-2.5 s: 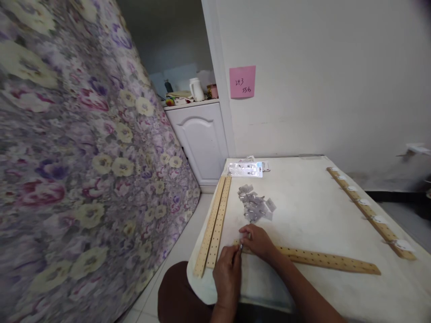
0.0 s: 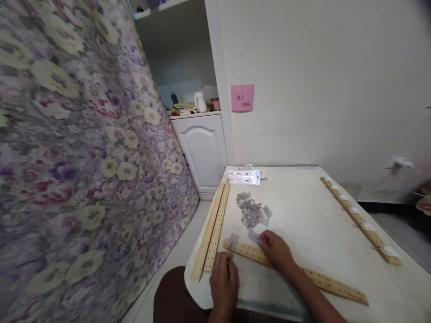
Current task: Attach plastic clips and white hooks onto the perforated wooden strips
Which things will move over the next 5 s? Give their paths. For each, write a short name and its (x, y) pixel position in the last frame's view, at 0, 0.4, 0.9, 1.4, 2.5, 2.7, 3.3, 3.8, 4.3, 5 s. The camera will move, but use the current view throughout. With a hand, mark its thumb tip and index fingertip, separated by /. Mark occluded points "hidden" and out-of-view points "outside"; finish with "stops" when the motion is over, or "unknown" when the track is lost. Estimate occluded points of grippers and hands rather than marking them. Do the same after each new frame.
clear plastic clip: (254, 236) (255, 242) (251, 266) (257, 269) (248, 249) stops
left hand: (230, 262)/(234, 260) (237, 263)/(239, 262) (242, 264)/(247, 278) (251, 269)/(249, 282) (243, 266)/(246, 269) (242, 264)/(244, 265) (242, 259)/(244, 264) (243, 260)/(245, 262) stops
right hand: (264, 242)/(262, 241) (265, 247)/(263, 249) (264, 271)/(259, 276) (266, 259)/(264, 261) (255, 242)/(253, 243) stops

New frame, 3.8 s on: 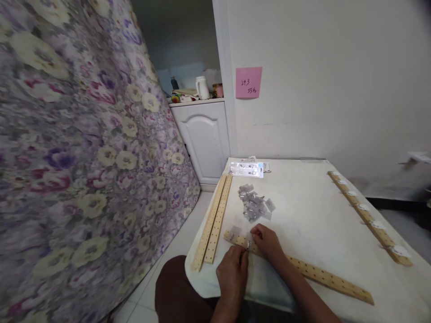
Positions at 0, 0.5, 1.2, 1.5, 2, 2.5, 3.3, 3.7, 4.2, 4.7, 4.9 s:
left hand: (243, 253)/(246, 255) (242, 252)/(244, 255) (242, 251)/(245, 253) (242, 251)/(245, 254) (241, 251)/(244, 255) (240, 260)/(245, 246) (240, 261)/(247, 248) (239, 263)/(246, 247) (239, 259)/(244, 254) stops
right hand: (256, 236)/(252, 235) (255, 235)/(251, 235) (254, 235)/(252, 234) (251, 237)/(252, 234) (250, 239)/(252, 234) (250, 240)/(252, 235) (250, 240)/(252, 234) (249, 239)/(251, 233) (271, 227)/(268, 227) (268, 217)/(267, 210) (270, 216)/(269, 214)

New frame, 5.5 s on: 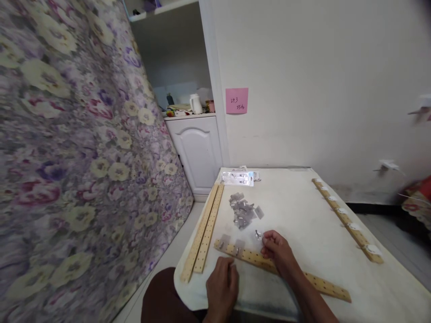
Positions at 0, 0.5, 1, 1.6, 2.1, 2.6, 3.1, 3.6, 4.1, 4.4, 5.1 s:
clear plastic clip: (258, 236) (263, 264) (258, 260) (257, 255) (256, 253) (256, 254) (255, 254) (256, 254) (256, 252) (256, 252) (260, 263)
left hand: (234, 268)/(237, 267) (259, 267)/(258, 282) (255, 262)/(258, 280) (255, 264)/(260, 273) (253, 266)/(257, 276) (252, 288)/(257, 264) (252, 289)/(256, 265) (253, 279)/(257, 266) (253, 267)/(258, 269) (253, 268)/(258, 269) (258, 266)/(260, 260)
right hand: (262, 239)/(264, 239) (264, 270)/(270, 272) (265, 253)/(262, 255) (263, 249)/(261, 250) (263, 248)/(260, 249) (263, 248)/(259, 249) (263, 247)/(260, 249) (262, 248)/(260, 249) (262, 248)/(257, 247) (261, 248)/(257, 246) (259, 260)/(262, 261)

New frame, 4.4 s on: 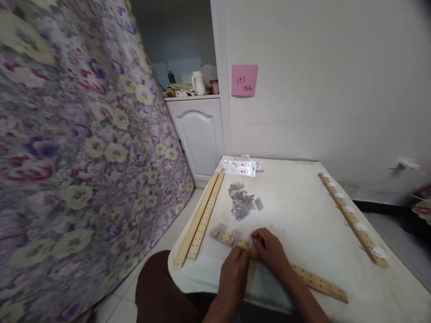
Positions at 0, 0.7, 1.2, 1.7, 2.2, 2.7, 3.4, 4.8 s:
clear plastic clip: (251, 244) (255, 262) (248, 270) (254, 261) (249, 248) (250, 245) stops
left hand: (247, 259)/(251, 260) (252, 260)/(254, 253) (245, 261)/(241, 262) (251, 275)/(252, 280) (246, 268)/(251, 269) (243, 273)/(252, 256) (242, 272)/(251, 254) (245, 259)/(252, 257)
right hand: (257, 240)/(253, 238) (254, 254)/(256, 254) (253, 268)/(257, 270) (258, 246)/(254, 249) (254, 238)/(247, 237) stops

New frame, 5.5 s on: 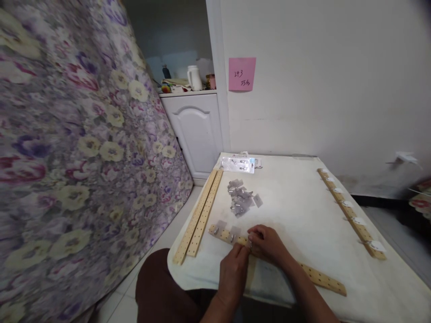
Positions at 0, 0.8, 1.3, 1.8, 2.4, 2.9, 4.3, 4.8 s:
perforated wooden strip: (269, 255) (269, 255) (269, 255) (269, 255) (270, 255) (263, 249) stops
clear plastic clip: (250, 240) (250, 241) (250, 242) (249, 240) (247, 230) stops
clear plastic clip: (257, 200) (257, 200) (257, 200) (257, 200) (257, 200) (257, 200) (254, 197) (265, 224)
left hand: (245, 254)/(250, 255) (245, 254)/(250, 256) (245, 254)/(250, 254) (244, 255)/(250, 255) (240, 256)/(242, 267) (243, 260)/(242, 273) unknown
right hand: (252, 236)/(249, 234) (251, 236)/(247, 233) (250, 240)/(247, 233) (249, 241)/(248, 232) (274, 263)/(273, 248) (268, 257)/(267, 250) (259, 201)/(260, 203) (271, 231)/(267, 234)

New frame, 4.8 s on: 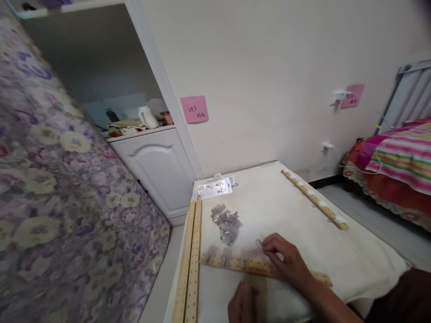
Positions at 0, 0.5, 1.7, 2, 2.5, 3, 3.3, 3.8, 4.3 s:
clear plastic clip: (260, 245) (255, 286) (267, 265) (265, 265) stops
left hand: (248, 284)/(257, 300) (251, 288)/(249, 308) (264, 297)/(269, 295) (260, 294)/(265, 284) (261, 286)/(263, 276) (260, 280)/(264, 276) stops
right hand: (268, 249)/(265, 255) (272, 289)/(261, 295) (268, 259)/(264, 259) (267, 256)/(263, 258) (266, 254)/(263, 256) (266, 254)/(263, 257) (266, 254)/(263, 257) (266, 254)/(264, 257) (265, 259)/(262, 255)

